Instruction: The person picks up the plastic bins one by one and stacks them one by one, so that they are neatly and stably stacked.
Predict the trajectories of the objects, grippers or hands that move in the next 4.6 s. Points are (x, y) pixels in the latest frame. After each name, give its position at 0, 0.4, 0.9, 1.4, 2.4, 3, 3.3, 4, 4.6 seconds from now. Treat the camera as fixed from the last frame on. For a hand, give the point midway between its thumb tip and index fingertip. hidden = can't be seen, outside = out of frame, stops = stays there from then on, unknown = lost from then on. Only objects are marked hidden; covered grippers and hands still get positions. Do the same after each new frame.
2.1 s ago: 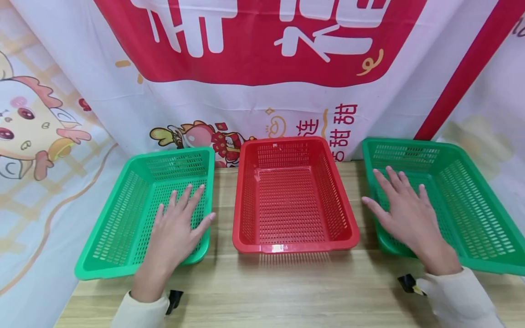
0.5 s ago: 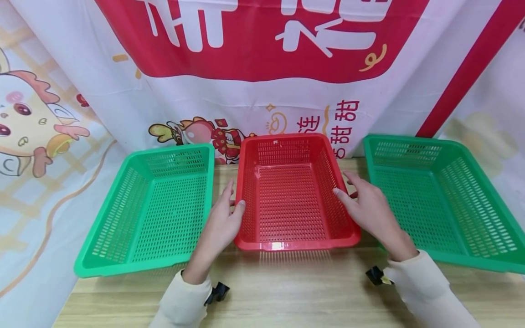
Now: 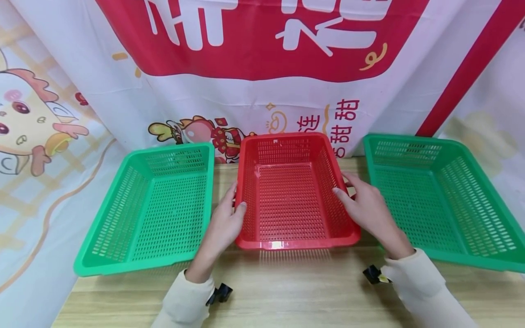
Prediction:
red plastic basket: (291, 194) (291, 193) (292, 194) (291, 193) (291, 191) (283, 185) (275, 182) (237, 178) (200, 181)
left hand: (239, 188) (238, 189) (237, 191) (237, 190) (234, 188) (220, 183) (211, 182) (160, 178) (118, 183)
right hand: (331, 183) (332, 183) (334, 183) (337, 183) (338, 178) (335, 169) (329, 165) (292, 158) (256, 160)

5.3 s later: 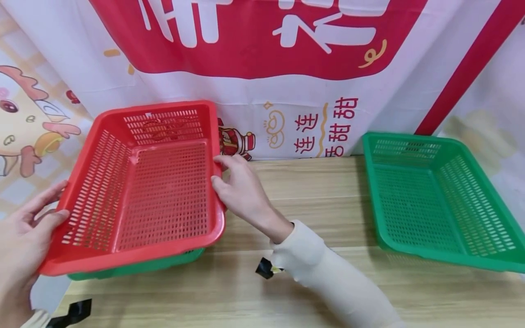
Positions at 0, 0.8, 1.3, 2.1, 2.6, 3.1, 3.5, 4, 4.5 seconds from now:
red plastic basket: (153, 190) (139, 196) (144, 199) (148, 207) (150, 209) stops
left hand: (64, 192) (52, 200) (64, 200) (75, 207) (80, 211) (81, 212) (84, 216) stops
right hand: (210, 167) (189, 176) (192, 184) (194, 192) (195, 194) stops

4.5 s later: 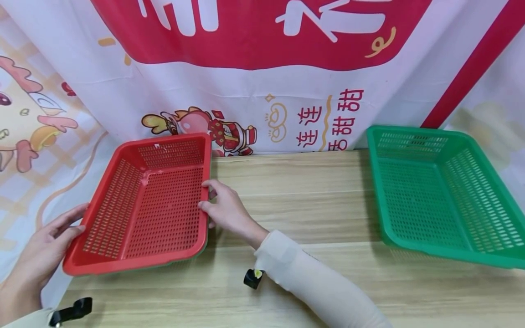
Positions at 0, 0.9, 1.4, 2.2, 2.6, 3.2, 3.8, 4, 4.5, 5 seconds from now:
red plastic basket: (153, 205) (156, 204) (167, 203) (198, 200) (214, 198) (242, 196) (265, 194) (270, 193) (276, 193) (276, 192)
green plastic basket: hidden hidden hidden (199, 257) (215, 257) hidden hidden hidden hidden hidden
left hand: (83, 212) (88, 212) (100, 211) (131, 208) (150, 205) (180, 200) (206, 198) (211, 197) (218, 194) (218, 193)
right hand: (196, 193) (199, 191) (211, 190) (241, 186) (258, 185) (289, 182) (313, 182) (319, 182) (326, 182) (326, 181)

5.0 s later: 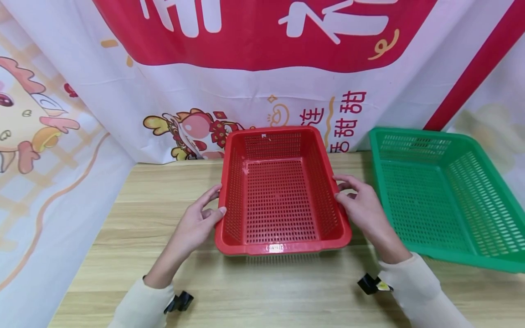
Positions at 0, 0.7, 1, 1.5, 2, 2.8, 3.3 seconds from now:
left hand: (220, 195) (220, 194) (224, 197) (236, 199) (265, 201) (336, 207) (366, 202)
right hand: (329, 184) (331, 184) (339, 184) (348, 184) (367, 186) (405, 188) (435, 187)

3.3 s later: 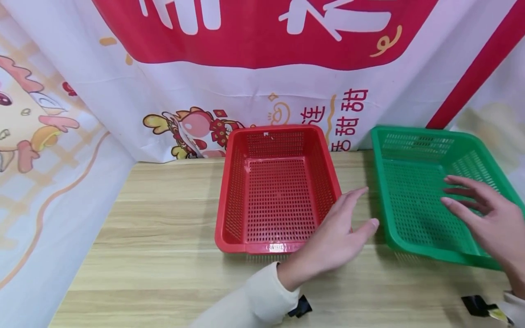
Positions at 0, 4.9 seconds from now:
green plastic basket: (442, 196) (442, 181)
left hand: (368, 200) (389, 188)

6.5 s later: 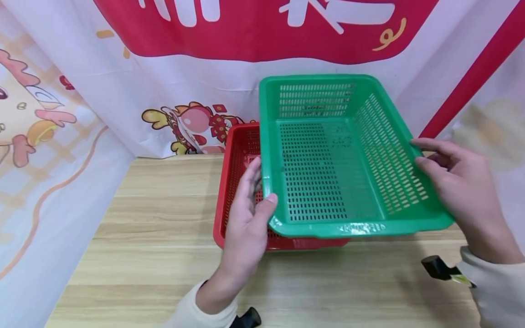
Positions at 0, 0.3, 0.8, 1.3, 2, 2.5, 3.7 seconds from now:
green plastic basket: (335, 162) (314, 161) (288, 164) (285, 170) (283, 176) (281, 182) (282, 185)
left hand: (264, 173) (240, 173) (213, 174) (214, 181) (215, 186) (216, 192) (218, 199)
right hand: (409, 148) (384, 145) (354, 151) (346, 159) (337, 169) (334, 175) (332, 180)

